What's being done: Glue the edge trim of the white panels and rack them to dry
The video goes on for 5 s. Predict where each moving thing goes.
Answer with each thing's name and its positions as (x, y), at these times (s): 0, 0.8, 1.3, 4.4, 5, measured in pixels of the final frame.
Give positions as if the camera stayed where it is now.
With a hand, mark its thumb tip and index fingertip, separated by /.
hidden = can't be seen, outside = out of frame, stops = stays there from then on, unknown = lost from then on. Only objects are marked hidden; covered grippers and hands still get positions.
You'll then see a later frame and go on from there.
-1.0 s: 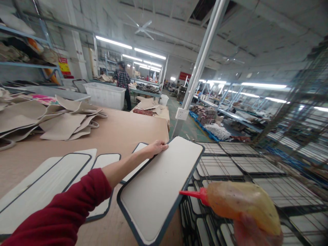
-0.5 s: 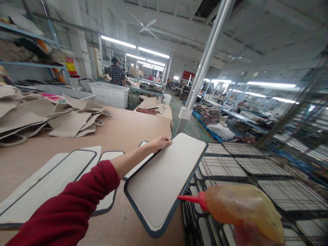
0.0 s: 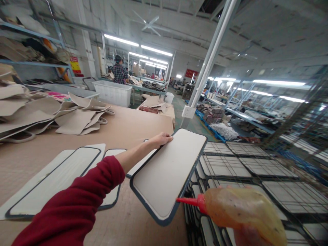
glue bottle with red nozzle: hidden (233, 210) (235, 212) (238, 185) (244, 173)
white panel with dark trim: (169, 172) (165, 162) (165, 154) (154, 165) (146, 176)
left hand: (173, 139)/(173, 141) (164, 135)/(163, 137) (161, 131)/(159, 134) (158, 155)/(165, 147) (150, 160)/(161, 155)

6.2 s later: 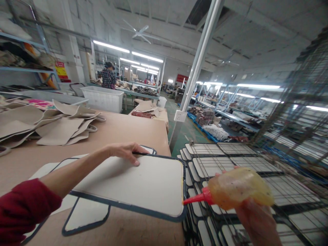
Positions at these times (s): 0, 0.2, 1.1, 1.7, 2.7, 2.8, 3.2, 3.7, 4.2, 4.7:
glue bottle with red nozzle: (237, 189) (234, 190) (235, 195) (239, 187) (218, 180) (211, 176) (206, 175) (199, 173) (197, 176) (189, 185)
white panel with dark trim: (136, 183) (133, 182) (137, 182) (145, 181) (148, 178) (145, 176) (150, 169) (145, 175) (146, 174) (145, 171)
left hand: (140, 167)/(151, 162) (138, 166)/(150, 160) (143, 166)/(151, 158) (147, 165)/(153, 158) (149, 162)/(152, 158) (148, 162)/(152, 158) (147, 161)/(149, 156) (147, 159)/(149, 154) (147, 157)/(149, 153) (145, 155)/(147, 153)
right hand: (243, 194)/(234, 171) (242, 193)/(235, 174) (235, 196)/(252, 190) (239, 187)/(250, 188) (217, 179)/(228, 177) (212, 176)/(222, 174) unknown

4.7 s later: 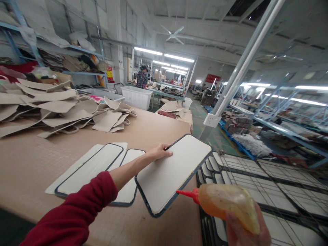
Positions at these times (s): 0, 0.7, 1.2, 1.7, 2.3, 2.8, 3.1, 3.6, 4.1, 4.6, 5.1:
glue bottle with red nozzle: (224, 202) (258, 191) (236, 198) (258, 191) (225, 216) outside outside (322, 225) (245, 196) (241, 185) (240, 182)
white panel with dark trim: (173, 172) (170, 173) (173, 175) (171, 174) (171, 173) (172, 178) (174, 181) (173, 187) (183, 188) (182, 189) (180, 186)
left hand: (175, 156)/(175, 153) (174, 154)/(175, 150) (177, 155)/(178, 152) (176, 154)/(177, 149) (177, 154)/(176, 148) (174, 166)/(176, 158) (175, 169)/(177, 162) (173, 170)/(177, 162) (182, 170)/(185, 163) (181, 169)/(188, 162) (180, 166)/(186, 159)
right hand: (223, 206)/(237, 194) (259, 192)/(277, 187) (238, 203)/(252, 194) (256, 195)/(277, 191) (243, 219)/(244, 202) outside outside outside (246, 201)/(261, 196) (235, 188)/(256, 186) (234, 187)/(252, 185)

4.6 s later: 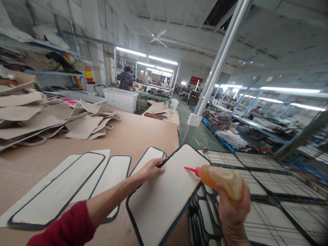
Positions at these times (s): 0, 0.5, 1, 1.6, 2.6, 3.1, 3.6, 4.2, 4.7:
glue bottle with red nozzle: (219, 180) (218, 178) (201, 189) (210, 187) (213, 209) (215, 222) (262, 236) outside outside
white panel with dark trim: (166, 193) (165, 190) (164, 185) (169, 173) (172, 159) (176, 159) (190, 168) (208, 192) (207, 192)
left hand: (165, 172)/(172, 164) (164, 169)/(170, 161) (163, 167)/(167, 159) (163, 161)/(163, 153) (161, 158)/(163, 147) (166, 158)/(165, 147) (181, 162)/(182, 149) (201, 176)/(202, 159) (200, 176)/(205, 160)
right hand: (214, 184)/(231, 179) (213, 183)/(229, 178) (204, 191)/(215, 180) (210, 189)/(219, 179) unknown

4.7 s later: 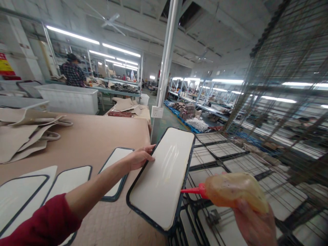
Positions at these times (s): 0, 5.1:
white panel with dark trim: (164, 174) (212, 133)
left hand: (155, 162)/(163, 147) (205, 132)/(203, 132)

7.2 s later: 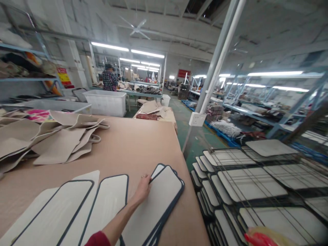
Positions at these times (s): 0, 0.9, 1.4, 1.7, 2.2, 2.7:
white panel with dark trim: (153, 204) outside outside outside outside outside
left hand: (147, 186)/(152, 181) outside outside outside outside outside/(216, 240)

